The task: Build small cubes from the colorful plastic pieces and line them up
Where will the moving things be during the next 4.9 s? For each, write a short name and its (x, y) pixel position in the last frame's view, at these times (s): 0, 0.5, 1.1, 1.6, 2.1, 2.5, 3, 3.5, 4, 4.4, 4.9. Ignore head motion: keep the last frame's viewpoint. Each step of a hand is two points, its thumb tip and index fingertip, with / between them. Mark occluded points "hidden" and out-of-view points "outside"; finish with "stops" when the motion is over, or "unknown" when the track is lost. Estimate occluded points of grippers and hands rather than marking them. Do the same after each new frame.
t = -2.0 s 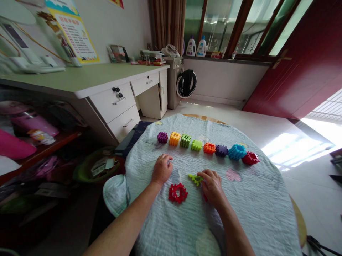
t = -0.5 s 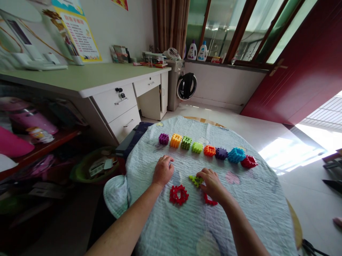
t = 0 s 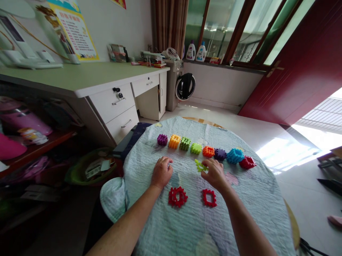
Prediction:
lime green plastic piece: (200, 166) (198, 145) hidden hidden hidden hidden hidden hidden hidden hidden hidden
red open plastic piece: (178, 196) (178, 196) (178, 196) (178, 196) (178, 196) (176, 198) (182, 185) (184, 183) (186, 185) (186, 185) hidden
red window lattice piece: (177, 198) (177, 198) (177, 198) (177, 198) (177, 198) (177, 198) (177, 198) (177, 198) (175, 194) (173, 211) (186, 184)
right hand: (203, 177)/(199, 172) (199, 149)/(201, 148) (206, 155)/(207, 152) (216, 188)/(209, 182) (201, 201)/(200, 184) (177, 207)/(170, 188) (180, 194)/(180, 180) (174, 186)/(173, 189) (175, 195)/(176, 180) (170, 218)/(173, 202) (184, 190)/(187, 179)

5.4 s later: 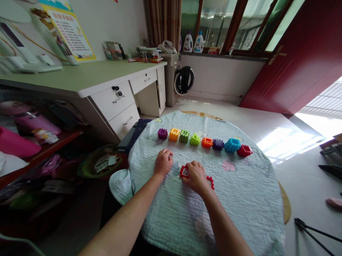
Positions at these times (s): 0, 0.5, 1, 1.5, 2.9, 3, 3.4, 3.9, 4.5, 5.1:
red window lattice piece: (185, 172) (210, 181) (208, 182) (249, 155) (251, 147) (251, 147) hidden hidden hidden hidden
right hand: (183, 177)/(185, 170) (210, 187)/(206, 176) (209, 189)/(206, 179) (245, 164)/(241, 154) (250, 153)/(243, 144) (249, 153)/(243, 144) (262, 151)/(271, 145) (241, 175)/(241, 171) stops

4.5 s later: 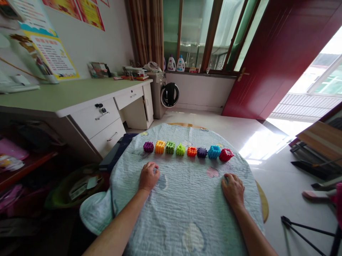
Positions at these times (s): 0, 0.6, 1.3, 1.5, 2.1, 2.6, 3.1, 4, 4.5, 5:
purple plastic piece stack: (149, 147) (149, 147) (149, 147) (149, 147) (149, 147) (149, 147) (149, 147) (183, 186) stops
yellow plastic piece stack: (160, 147) (160, 147) (160, 147) (160, 147) (160, 147) (160, 147) (160, 147) (162, 145) (164, 147) (188, 168)
left hand: (156, 170)/(158, 169) (156, 170)/(158, 169) (156, 170)/(158, 169) (156, 170)/(158, 169) (154, 167)/(156, 164) (152, 153)/(143, 139) (153, 145)/(151, 145) (166, 152)/(160, 138) (164, 156)/(162, 146) (177, 151)/(173, 141)

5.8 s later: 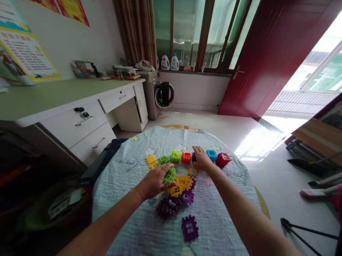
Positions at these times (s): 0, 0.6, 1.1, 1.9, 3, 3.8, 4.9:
green plastic piece stack: (168, 173) (159, 190) (159, 190) hidden hidden hidden hidden
lime green plastic piece stack: (176, 156) (179, 156) (170, 159) (166, 166) (170, 184) (165, 180) (155, 171)
orange plastic piece stack: (186, 157) (186, 157) (186, 157) (183, 183) (199, 186) stops
dark indigo plastic piece stack: (194, 157) (195, 159) (187, 192) (200, 205) stops
light blue plastic piece stack: (212, 156) (212, 156) (212, 156) (212, 156) hidden (194, 172) (172, 184)
left hand: (176, 184)/(176, 166) (177, 166)/(180, 151) (175, 165)/(172, 154) (173, 189)/(175, 181) (169, 174)/(171, 168) (170, 213)/(174, 186) (166, 195)/(172, 183)
right hand: (196, 162)/(192, 149) (191, 165)/(191, 159) (184, 173)/(181, 166) (188, 184)/(184, 174) unknown

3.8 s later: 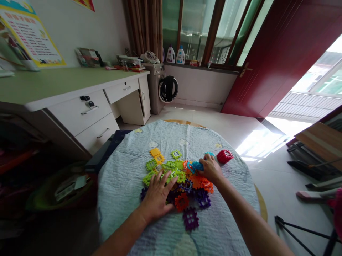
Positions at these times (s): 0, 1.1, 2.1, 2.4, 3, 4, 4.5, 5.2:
lime green plastic piece stack: (169, 171) (162, 162) (162, 162) (162, 162) (162, 162) hidden hidden hidden
light blue plastic piece stack: (196, 166) (175, 176) (180, 170) (166, 176) hidden hidden hidden hidden
red plastic piece stack: (224, 157) hidden (216, 165) (184, 168) (184, 181) (178, 171) hidden hidden
left hand: (171, 203)/(177, 178) (169, 186)/(175, 175) (164, 176)/(166, 168) (166, 178)/(164, 166) (175, 188)/(181, 180) (173, 180)/(177, 160) (164, 176)/(162, 158) (158, 203)/(150, 169)

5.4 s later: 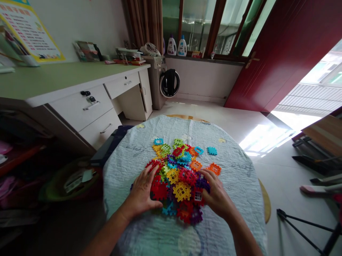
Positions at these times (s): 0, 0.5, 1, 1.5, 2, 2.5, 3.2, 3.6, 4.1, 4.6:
pile of colorful plastic pieces: (178, 181) (179, 178) (178, 175) (175, 178) (177, 179) (176, 184) (180, 183) (180, 186) (180, 191) (180, 186)
left hand: (160, 204)/(157, 167) (173, 191)/(170, 160) (177, 158)/(172, 145) (163, 138)/(161, 138) (171, 142)/(167, 137) (167, 169)/(162, 150) (175, 154)/(172, 146) (171, 139)/(166, 135) (178, 178)/(181, 164) (169, 239)/(181, 196)
right hand: (205, 192)/(197, 172) (189, 196)/(190, 168) (180, 167)/(185, 156) (190, 149)/(188, 143) (180, 159)/(183, 153) (176, 146)/(181, 136) (197, 160)/(193, 156) (207, 152)/(210, 148) (190, 170)/(188, 160) (186, 232)/(183, 185)

